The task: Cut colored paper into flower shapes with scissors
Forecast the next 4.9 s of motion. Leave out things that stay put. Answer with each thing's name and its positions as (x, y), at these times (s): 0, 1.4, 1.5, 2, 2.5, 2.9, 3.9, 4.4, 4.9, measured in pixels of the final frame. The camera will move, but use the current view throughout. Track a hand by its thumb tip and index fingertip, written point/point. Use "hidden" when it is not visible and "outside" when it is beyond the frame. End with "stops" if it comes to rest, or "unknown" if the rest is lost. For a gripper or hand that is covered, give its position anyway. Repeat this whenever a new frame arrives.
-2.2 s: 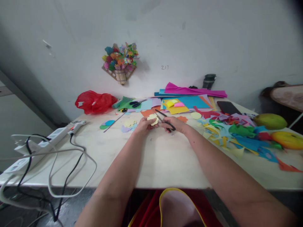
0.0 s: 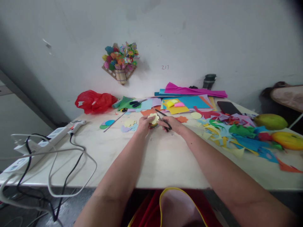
black-handled scissors: (162, 120) (162, 121) (162, 121) (161, 120) (165, 117) (168, 113) (165, 121) (164, 124) (160, 119)
pale yellow paper flower: (154, 119) (154, 119) (154, 119) (153, 119) (154, 119) (158, 122) (156, 117) (154, 116) (155, 113)
left hand: (157, 116)/(152, 119) (156, 116)/(152, 119) (156, 116)/(152, 119) (156, 116)/(153, 118) (157, 117)/(153, 118) (161, 123)/(159, 121) (156, 117)/(153, 121) (155, 117)/(151, 120) (156, 114)/(152, 117)
right hand: (154, 124)/(162, 125) (154, 124)/(161, 125) (154, 124)/(161, 125) (154, 124)/(161, 125) (156, 123)/(163, 121) (160, 120)/(164, 115) unknown

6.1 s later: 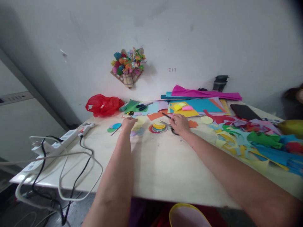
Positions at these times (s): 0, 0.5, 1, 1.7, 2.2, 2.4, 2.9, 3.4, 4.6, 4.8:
pale yellow paper flower: (134, 119) (136, 126) stops
pale yellow paper circle: (159, 124) (159, 124) (159, 124) (161, 124) (163, 124) (163, 124) (163, 119) (166, 122) (164, 121) (161, 120)
orange paper flower: (192, 124) (192, 124) (192, 124) (192, 124) (192, 124) (192, 124) (192, 124) hidden (174, 115) (167, 121)
left hand: (138, 120)/(136, 122) (137, 122)/(135, 122) (154, 122)/(151, 121) (157, 127)/(160, 123) (157, 125)/(162, 124) (157, 125)/(162, 123) (165, 119)/(162, 116) (166, 122)/(164, 125) (165, 120)/(162, 123) (166, 122)/(161, 124)
right hand: (171, 120)/(170, 120) (168, 124)/(168, 121) (170, 125)/(168, 122) (167, 124)/(166, 121) (166, 125)/(163, 118) (167, 124)/(164, 120) (165, 121)/(168, 120) (176, 117)/(175, 117) (174, 113)/(178, 115) (167, 120)/(171, 120)

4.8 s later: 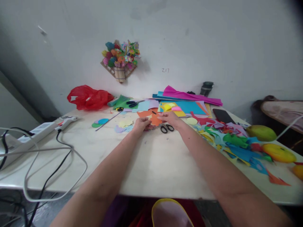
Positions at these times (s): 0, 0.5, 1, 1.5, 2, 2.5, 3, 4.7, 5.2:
pale yellow paper circle: (150, 118) (150, 119) (151, 120) (153, 121) (153, 122) (154, 123) (155, 124) hidden hidden
left hand: (154, 120)/(150, 122) (154, 123)/(151, 123) (151, 115)/(151, 121) (156, 121)/(151, 123) (156, 121)/(152, 122) (157, 122)/(152, 124) (158, 124)/(152, 125) (155, 118)/(153, 121) (156, 120)/(151, 122)
right hand: (156, 118)/(159, 119) (154, 119)/(159, 120) (155, 120)/(159, 120) (155, 116)/(157, 116) (156, 114)/(157, 119) (157, 112)/(157, 119) (154, 121)/(157, 122) unknown

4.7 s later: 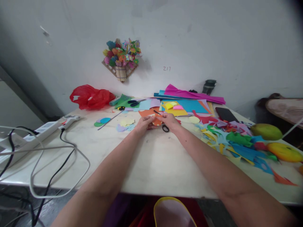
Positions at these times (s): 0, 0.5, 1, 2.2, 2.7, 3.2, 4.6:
black-handled scissors: (165, 127) (165, 127) (165, 127) (166, 121) (166, 117) (166, 120) (163, 121)
orange paper flower: (157, 120) (157, 120) (152, 118) (150, 116) (149, 116) (150, 117) (151, 118)
left hand: (157, 116)/(154, 120) (158, 118)/(152, 121) (156, 115)/(149, 119) (152, 114)/(145, 119) (151, 114)/(145, 119) (152, 115)/(146, 119) (152, 118)/(146, 120)

